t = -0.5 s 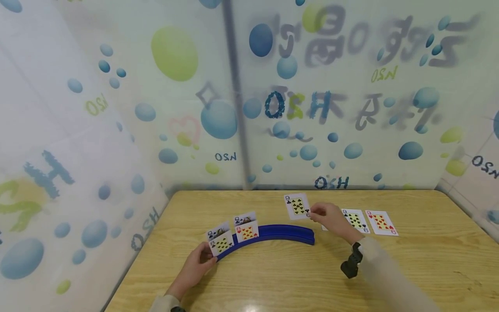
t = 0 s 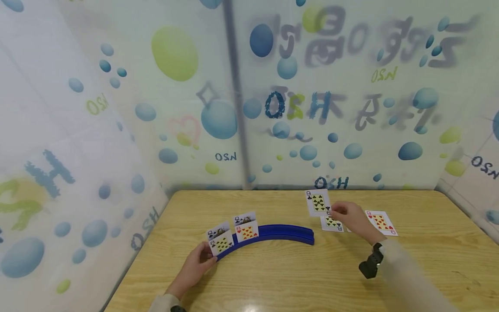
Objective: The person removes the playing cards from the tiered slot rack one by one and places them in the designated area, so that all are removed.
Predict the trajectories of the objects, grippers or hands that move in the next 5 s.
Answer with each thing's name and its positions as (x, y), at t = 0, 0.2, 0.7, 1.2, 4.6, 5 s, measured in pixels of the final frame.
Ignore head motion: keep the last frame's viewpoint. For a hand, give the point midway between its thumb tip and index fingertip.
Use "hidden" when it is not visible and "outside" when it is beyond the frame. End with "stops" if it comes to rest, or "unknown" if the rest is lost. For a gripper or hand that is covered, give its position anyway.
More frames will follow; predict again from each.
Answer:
ten of clubs playing card: (318, 203) (327, 201) (349, 200) (368, 202) (410, 223) (410, 223)
right hand: (325, 213) (334, 212) (356, 212) (377, 214) (424, 221) (397, 204)

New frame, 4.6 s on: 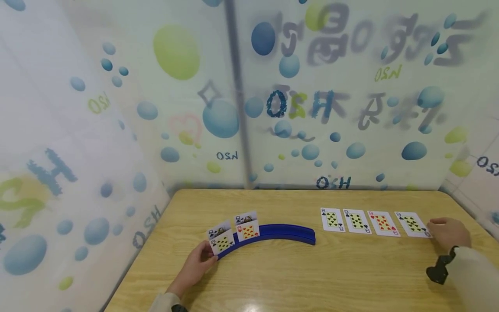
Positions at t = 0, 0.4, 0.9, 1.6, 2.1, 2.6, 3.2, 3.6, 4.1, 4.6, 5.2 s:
right hand: (428, 222) (400, 205) (359, 195) (311, 205) (284, 217) (265, 225) (256, 229) (255, 231) (255, 235) (255, 234) (254, 231)

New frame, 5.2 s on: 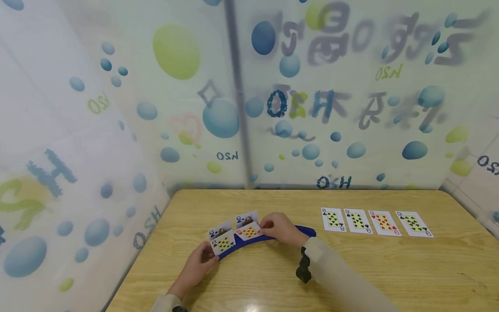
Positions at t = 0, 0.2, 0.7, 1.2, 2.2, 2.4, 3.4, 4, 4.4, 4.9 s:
ten of hearts playing card: (249, 231) (250, 232) (252, 228) (266, 224) (309, 213) (317, 214) (336, 236) (339, 245) (339, 249) (340, 250)
right hand: (255, 231) (256, 230) (259, 227) (272, 224) (316, 218) (324, 219) (342, 240) (346, 248) (347, 250) (348, 252)

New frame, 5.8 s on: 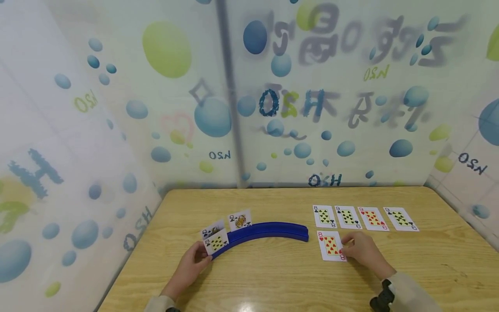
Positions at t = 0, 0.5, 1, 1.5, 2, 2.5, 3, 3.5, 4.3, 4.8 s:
right hand: (339, 249) (326, 241) (301, 227) (274, 224) (255, 222) (247, 225) (247, 228) (246, 227) (248, 225) (250, 223)

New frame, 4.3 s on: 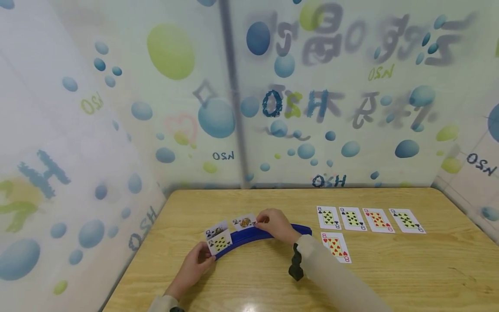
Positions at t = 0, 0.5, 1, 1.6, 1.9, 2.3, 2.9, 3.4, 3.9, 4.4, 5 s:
queen of clubs playing card: (245, 222) (248, 220) (250, 216) (267, 213) (275, 213) (290, 214) (318, 216) (339, 220) (353, 228) (362, 236) (363, 243)
right hand: (251, 225) (253, 224) (258, 222) (274, 221) (283, 221) (298, 221) (326, 226) (347, 230) (363, 237) (371, 246) (372, 252)

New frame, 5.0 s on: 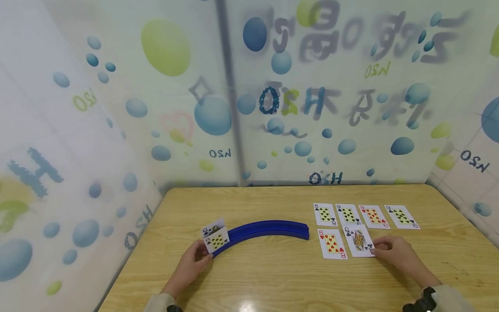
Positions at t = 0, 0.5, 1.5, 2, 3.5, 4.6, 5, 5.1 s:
right hand: (368, 249) (368, 251) (369, 252) (369, 252) (313, 226) (250, 229) (235, 235) (232, 236)

